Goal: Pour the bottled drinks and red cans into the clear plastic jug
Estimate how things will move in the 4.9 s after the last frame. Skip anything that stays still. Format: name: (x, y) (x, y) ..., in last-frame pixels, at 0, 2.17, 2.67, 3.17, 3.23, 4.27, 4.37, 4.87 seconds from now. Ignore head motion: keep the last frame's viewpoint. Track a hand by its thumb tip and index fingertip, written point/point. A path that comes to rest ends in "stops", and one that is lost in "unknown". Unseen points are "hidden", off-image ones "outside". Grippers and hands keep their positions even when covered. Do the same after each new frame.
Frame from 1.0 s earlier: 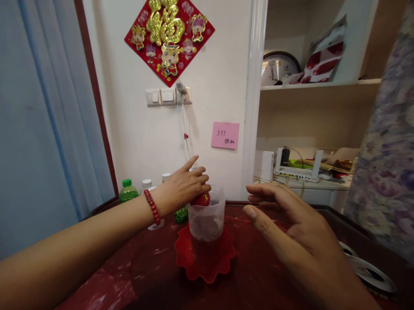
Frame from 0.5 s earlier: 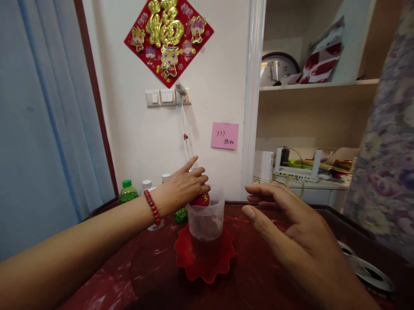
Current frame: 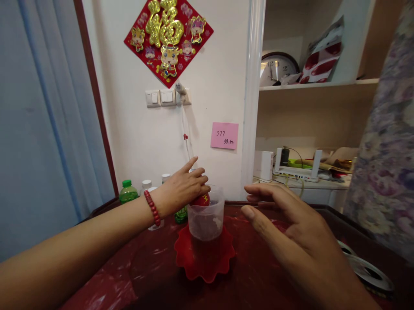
red drink can: (201, 197) (109, 221) (118, 223) stops
red drink can: hidden (299, 252) (308, 258) (307, 258) (306, 258) (181, 233) (172, 209) (179, 186)
left hand: (201, 191)/(203, 192) (130, 227)/(120, 222) unknown
right hand: (244, 204)/(242, 191) (304, 182)/(307, 184) (302, 232)/(315, 235) (307, 250)/(299, 225) (306, 248)/(299, 225) (226, 230)/(224, 213) (228, 225)/(226, 210) (236, 218)/(233, 206)

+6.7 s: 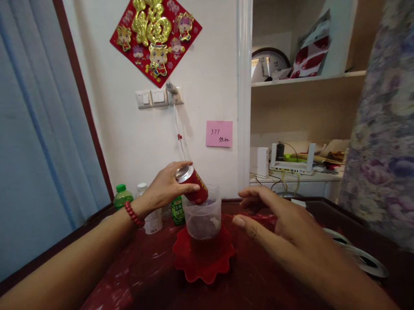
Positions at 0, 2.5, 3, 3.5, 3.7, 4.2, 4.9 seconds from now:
red drink can: (192, 185) (129, 239) stops
red drink can: hidden (300, 236) (261, 249) (186, 258) (166, 211) (173, 187) (184, 186)
right hand: (237, 213)/(235, 199) (286, 217)/(295, 209) (254, 236)/(251, 217) (202, 242)/(202, 212) (219, 219)/(218, 198) (228, 213)/(227, 192) (230, 212)/(228, 189)

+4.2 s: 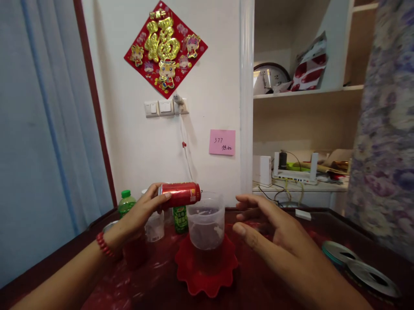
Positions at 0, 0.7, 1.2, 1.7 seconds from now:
red drink can: (180, 194) (190, 193) (193, 195) (196, 197)
left hand: (171, 191)/(171, 189) (187, 182)/(187, 177) (192, 185)/(189, 175) (198, 189)/(193, 174)

